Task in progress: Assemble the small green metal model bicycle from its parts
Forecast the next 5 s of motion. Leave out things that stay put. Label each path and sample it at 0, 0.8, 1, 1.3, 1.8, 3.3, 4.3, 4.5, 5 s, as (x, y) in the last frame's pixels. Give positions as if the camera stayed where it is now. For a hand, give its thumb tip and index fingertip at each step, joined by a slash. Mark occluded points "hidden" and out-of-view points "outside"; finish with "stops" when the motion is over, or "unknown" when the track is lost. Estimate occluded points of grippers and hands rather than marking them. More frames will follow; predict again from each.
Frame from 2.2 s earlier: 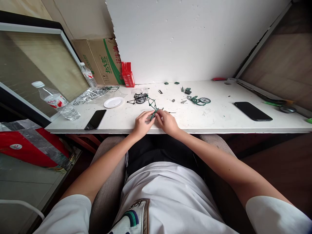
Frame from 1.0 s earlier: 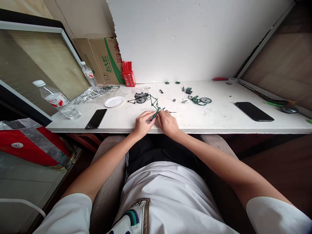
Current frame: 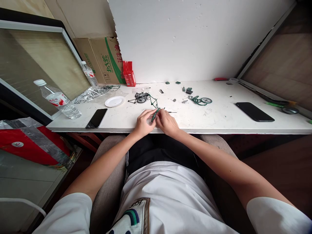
small thin screwdriver: (172, 112) (172, 112) (172, 112) (172, 112) (172, 112) (167, 111) (162, 114) stops
left hand: (154, 119)/(159, 110) (155, 121)/(160, 111) (155, 121)/(161, 111) (154, 121)/(161, 112) (154, 121)/(161, 113) (152, 110)/(148, 109) (153, 115)/(151, 108) stops
right hand: (156, 116)/(157, 117) (157, 116)/(159, 120) (157, 117)/(159, 119) (157, 117)/(160, 119) (157, 118)/(160, 120) (168, 109)/(167, 111) (160, 112)/(157, 112) stops

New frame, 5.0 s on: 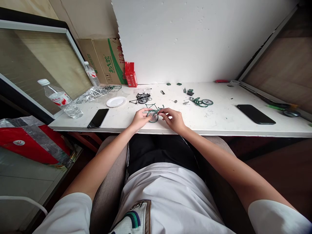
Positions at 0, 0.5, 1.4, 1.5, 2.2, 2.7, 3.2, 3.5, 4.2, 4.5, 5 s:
small thin screwdriver: (164, 115) (165, 115) (164, 117) (165, 117) (165, 115) (171, 114) hidden hidden hidden hidden hidden
left hand: (155, 116)/(153, 109) (155, 116)/(153, 110) (155, 115)/(153, 109) (155, 116)/(153, 110) (154, 116)/(153, 109) (154, 114)/(151, 109) (158, 119)/(157, 111) (157, 119)/(157, 112) (158, 120)/(158, 112) stops
right hand: (160, 114)/(159, 113) (161, 114)/(157, 111) (160, 117)/(156, 115) (162, 116)/(157, 113) (164, 114)/(158, 111) (170, 110)/(172, 111) (157, 116)/(157, 117) (158, 115)/(158, 118) (160, 115)/(159, 121) stops

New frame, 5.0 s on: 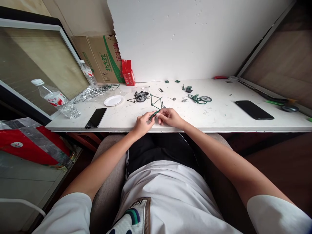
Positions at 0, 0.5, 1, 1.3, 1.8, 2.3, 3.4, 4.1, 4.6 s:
left hand: (154, 118)/(156, 113) (155, 119)/(156, 114) (157, 118)/(156, 111) (158, 119)/(157, 111) (158, 119)/(157, 111) (154, 111)/(151, 106) (156, 118)/(160, 111) (154, 118)/(153, 108) (152, 118)/(154, 112)
right hand: (157, 116)/(158, 119) (157, 115)/(157, 119) (158, 112)/(159, 117) (158, 111)/(160, 118) (159, 112)/(159, 119) (160, 108)/(157, 112) (162, 104)/(161, 116) (157, 108)/(158, 116) (158, 109)/(161, 119)

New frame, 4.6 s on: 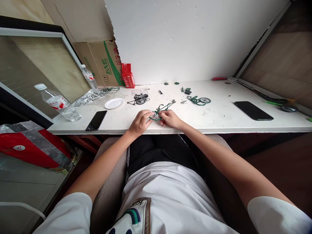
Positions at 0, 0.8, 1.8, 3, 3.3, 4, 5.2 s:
green model bicycle frame with front wheel: (160, 112) (161, 110) (159, 112) (159, 113) (159, 113) (159, 113) (152, 110)
left hand: (152, 120)/(154, 114) (154, 118)/(155, 118) (157, 116)/(156, 118) (154, 113)/(155, 118) (156, 115)/(155, 118) (156, 119)/(156, 117) (149, 110)/(147, 111)
right hand: (157, 112)/(161, 121) (159, 111)/(164, 118) (159, 113)/(165, 119) (158, 113)/(164, 119) (158, 112)/(165, 119) (158, 112)/(162, 119) (163, 110)/(163, 106)

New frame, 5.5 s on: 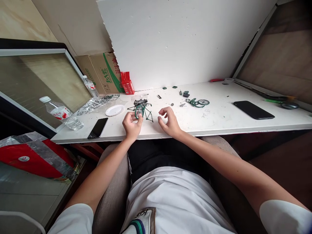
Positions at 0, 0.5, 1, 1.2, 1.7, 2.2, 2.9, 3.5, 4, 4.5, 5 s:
green model bicycle frame with front wheel: (143, 113) (150, 118) stops
left hand: (142, 114)/(139, 116) (151, 123)/(148, 120) (151, 124)/(149, 122) (151, 124)/(149, 122) (150, 123)/(150, 121) (151, 123)/(152, 120) (151, 124)/(152, 119) (152, 124)/(152, 120) (151, 123)/(151, 118) stops
right hand: (160, 118)/(160, 115) (153, 124)/(153, 122) (152, 123)/(153, 124) (152, 123)/(153, 124) (153, 123)/(154, 123) (154, 120)/(154, 123) stops

